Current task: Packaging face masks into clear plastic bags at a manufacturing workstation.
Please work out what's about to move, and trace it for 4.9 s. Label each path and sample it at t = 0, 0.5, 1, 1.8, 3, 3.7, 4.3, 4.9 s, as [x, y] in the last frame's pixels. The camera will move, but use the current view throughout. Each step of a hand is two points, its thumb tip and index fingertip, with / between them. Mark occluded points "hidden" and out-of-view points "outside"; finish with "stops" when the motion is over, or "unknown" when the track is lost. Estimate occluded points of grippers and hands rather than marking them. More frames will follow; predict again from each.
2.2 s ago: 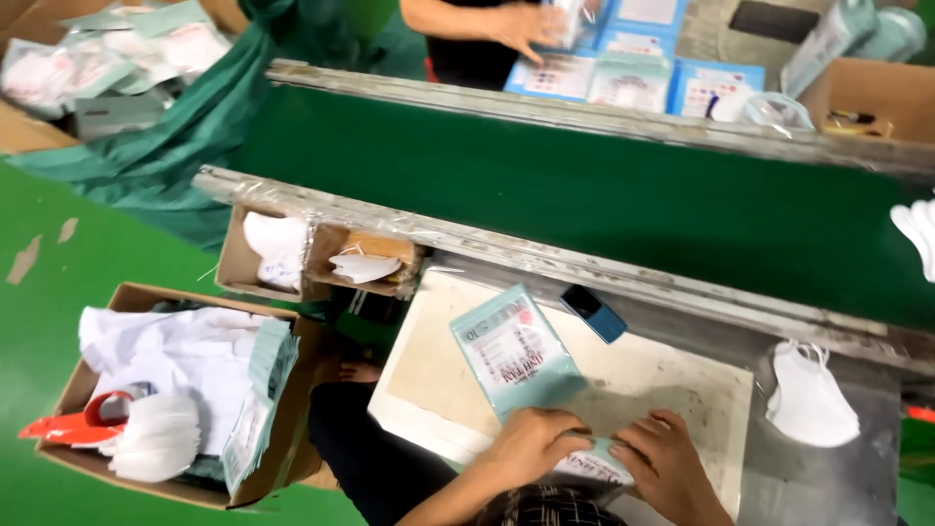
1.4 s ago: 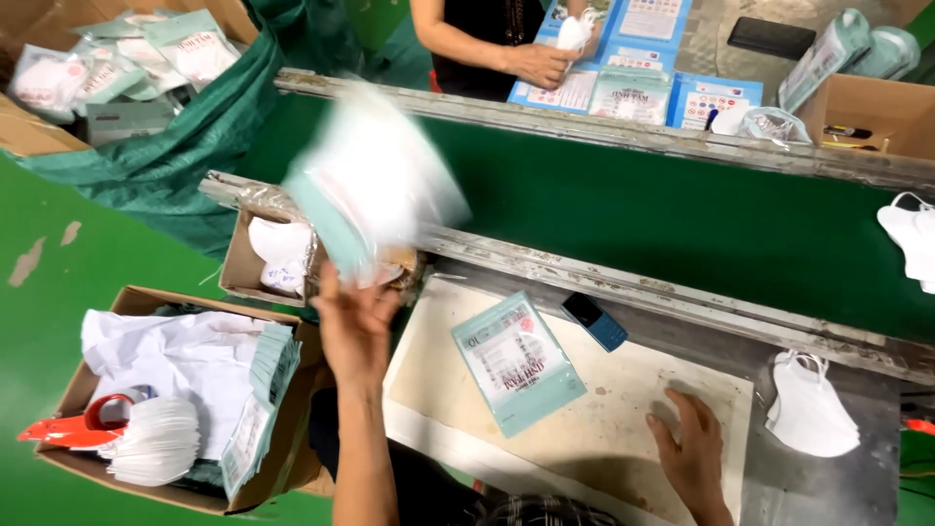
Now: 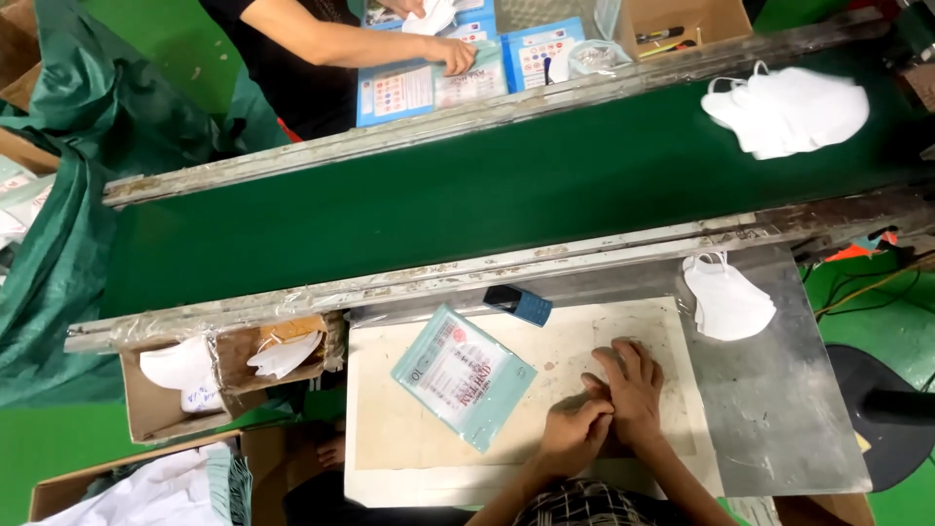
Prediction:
stack of white face masks: [786, 111] [786, 111] [786, 111] [610, 288] [583, 444] [569, 398] [560, 409] [555, 413]
left hand: [608, 416]/[608, 410] [611, 416]/[609, 407] [527, 194]/[498, 183] [573, 305]/[576, 282] [546, 444]/[534, 426] [549, 419]/[541, 403] [568, 422]/[548, 392] [488, 420]/[485, 411]
right hand: [587, 381]/[597, 353] [588, 379]/[597, 353] [692, 202]/[694, 182] [619, 294]/[617, 218] [672, 384]/[645, 326] [594, 430]/[573, 384] [579, 438]/[573, 392] [571, 391]/[560, 386]

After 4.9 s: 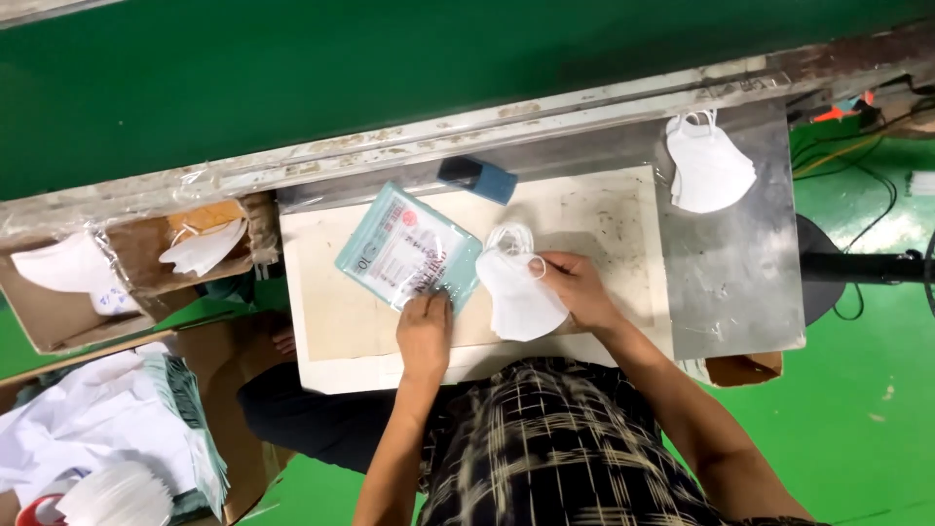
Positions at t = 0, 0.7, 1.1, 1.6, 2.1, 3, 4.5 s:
teal and clear plastic bag: [409, 251] [400, 251] [401, 252] [438, 291] [364, 298] [429, 329] [487, 377]
stack of white face masks: [519, 289] [509, 278] [483, 304] [504, 310] [462, 279] [463, 297] [507, 343]
left hand: [447, 302]/[443, 293] [441, 319]/[443, 296] [449, 322]/[448, 311] [498, 324]/[493, 312] [445, 306]/[432, 289] unknown
right hand: [535, 265]/[522, 261] [526, 256]/[511, 257] [496, 279]/[486, 280] [511, 279]/[505, 267] [510, 300]/[507, 215] [507, 283]/[495, 262] [514, 307]/[519, 301]

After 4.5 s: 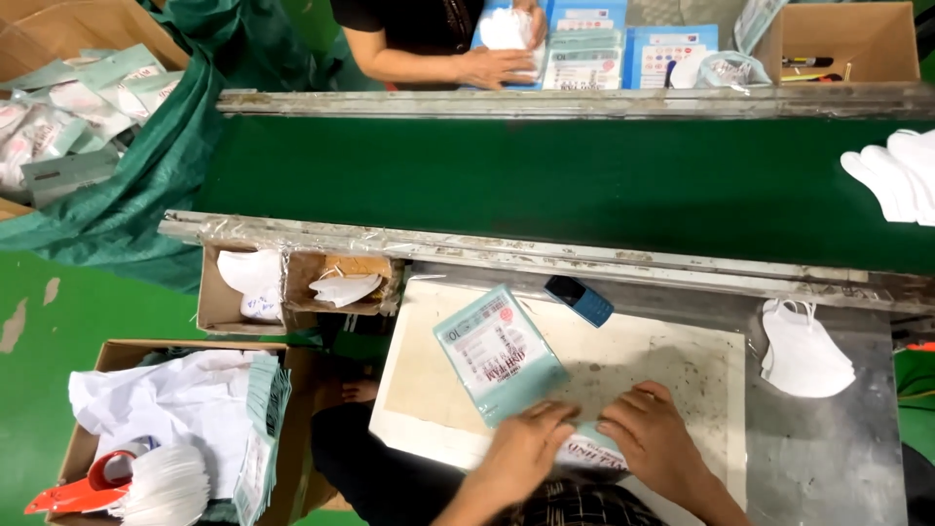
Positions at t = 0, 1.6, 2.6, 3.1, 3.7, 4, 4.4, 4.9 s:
stack of white face masks: [894, 175] [894, 175] [801, 328] [660, 383] [619, 471] [566, 466] [638, 382] [621, 406]
left hand: [574, 430]/[571, 415] [527, 394]/[530, 347] [654, 365]/[664, 307] [623, 421]/[603, 362] [581, 445]/[580, 423] [583, 435]/[582, 418] [589, 429]/[585, 388] [559, 413]/[560, 400]
right hand: [600, 427]/[604, 425] [653, 406]/[661, 384] [704, 352]/[728, 285] [629, 404]/[673, 338] [710, 414]/[695, 350] [706, 397]/[668, 365] [629, 439]/[623, 410] [651, 437]/[637, 417]

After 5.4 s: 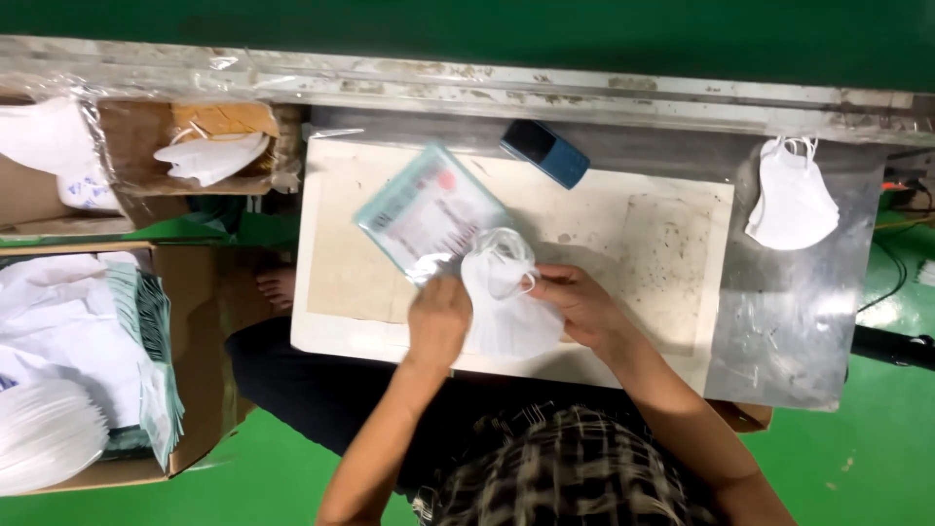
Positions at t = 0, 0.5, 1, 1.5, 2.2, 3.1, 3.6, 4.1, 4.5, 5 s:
teal and clear plastic bag: [434, 216] [467, 222] [337, 294] [437, 322] [531, 355] [538, 346] hidden hidden hidden hidden
stack of white face masks: [507, 300] [524, 296] [464, 267] [466, 310] [511, 351] [514, 350] hidden hidden hidden hidden
stack of white face masks: hidden hidden outside outside outside outside outside outside outside [588, 233]
left hand: [456, 298]/[458, 293] [510, 329]/[515, 313] [454, 292]/[440, 261] [489, 332]/[490, 319] [434, 314]/[425, 297] [422, 290]/[428, 292] outside outside [621, 93]/[635, 46] [559, 291]/[536, 210]
right hand: [527, 281]/[513, 270] [549, 284]/[543, 279] [545, 272]/[537, 180] [522, 286]/[504, 274] [542, 282]/[538, 267] [543, 302]/[533, 280] [749, 137]/[765, 92] outside [696, 99]/outside [548, 262]/[589, 182]

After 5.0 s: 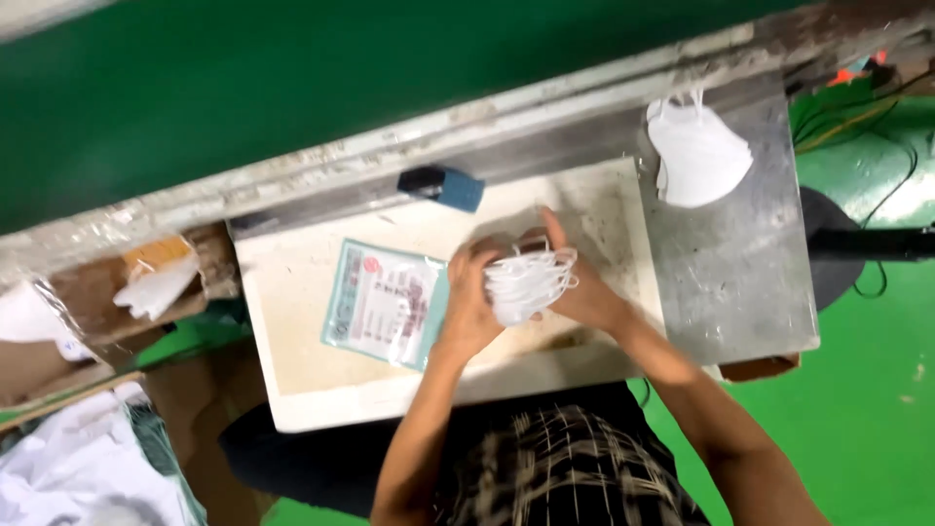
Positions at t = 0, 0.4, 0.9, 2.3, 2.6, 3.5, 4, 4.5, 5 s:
teal and clear plastic bag: [387, 304] [387, 304] [387, 304] [368, 315] [371, 310] [390, 295] [413, 276] [409, 273] [305, 333]
stack of white face masks: [527, 282] [539, 283] [501, 471] [489, 338] [467, 355] [459, 347] [466, 322] [443, 347] [403, 321]
left hand: [539, 320]/[493, 250] [522, 315]/[494, 268] [473, 369]/[465, 336] [437, 343]/[425, 332] [435, 353]/[430, 336] [432, 339]/[426, 337] [476, 360]/[459, 342] [456, 355]/[414, 310] [416, 334]/[399, 306]
right hand: [519, 297]/[537, 208] [530, 308]/[545, 233] [605, 258]/[572, 220] [521, 314]/[512, 293] [497, 321]/[486, 306] [493, 309]/[483, 296] [504, 295]/[499, 285] [483, 306]/[476, 296] [462, 320]/[455, 290]

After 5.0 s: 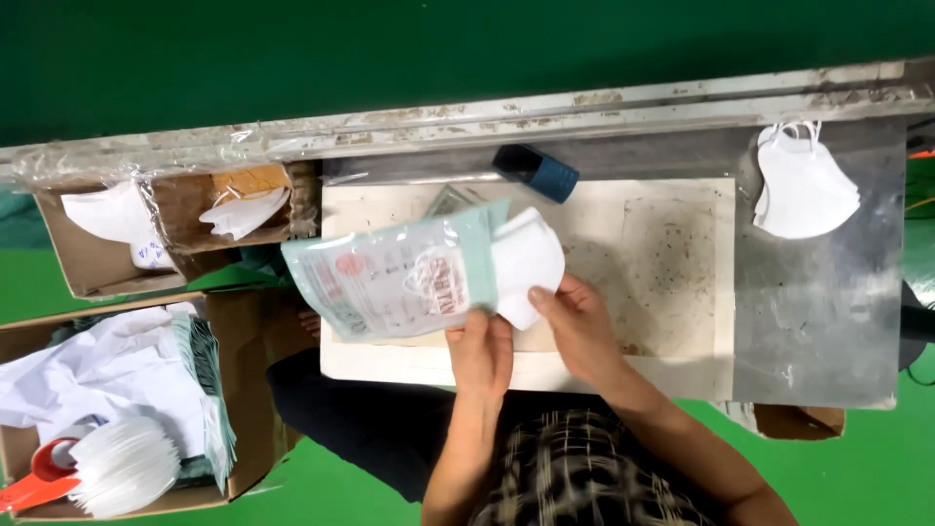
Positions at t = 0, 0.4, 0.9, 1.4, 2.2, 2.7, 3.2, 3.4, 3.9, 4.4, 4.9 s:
teal and clear plastic bag: [397, 273] [464, 298] [504, 372] [496, 347] [532, 364] outside hidden hidden hidden hidden hidden
stack of white face masks: [507, 270] [497, 295] [504, 383] [496, 356] [533, 372] outside hidden hidden hidden hidden hidden
stack of white face masks: hidden hidden outside outside outside outside outside outside [647, 140] [575, 280] [574, 264]
left hand: [485, 306]/[471, 278] [593, 401]/[586, 395] [514, 363]/[504, 347] [468, 336]/[467, 325] [513, 347]/[512, 331] outside [550, 1]/outside outside [596, 210]/[565, 93] [578, 314]/[555, 249] [589, 323]/[542, 224]
right hand: [532, 302]/[527, 274] [546, 294]/[535, 276] [530, 370]/[522, 362] [552, 305]/[550, 293] [547, 334]/[552, 326] [629, 251]/[631, 213] [824, 4]/outside [722, 7]/outside [684, 161]/[691, 39] [578, 304]/[607, 211] [574, 296]/[602, 205]

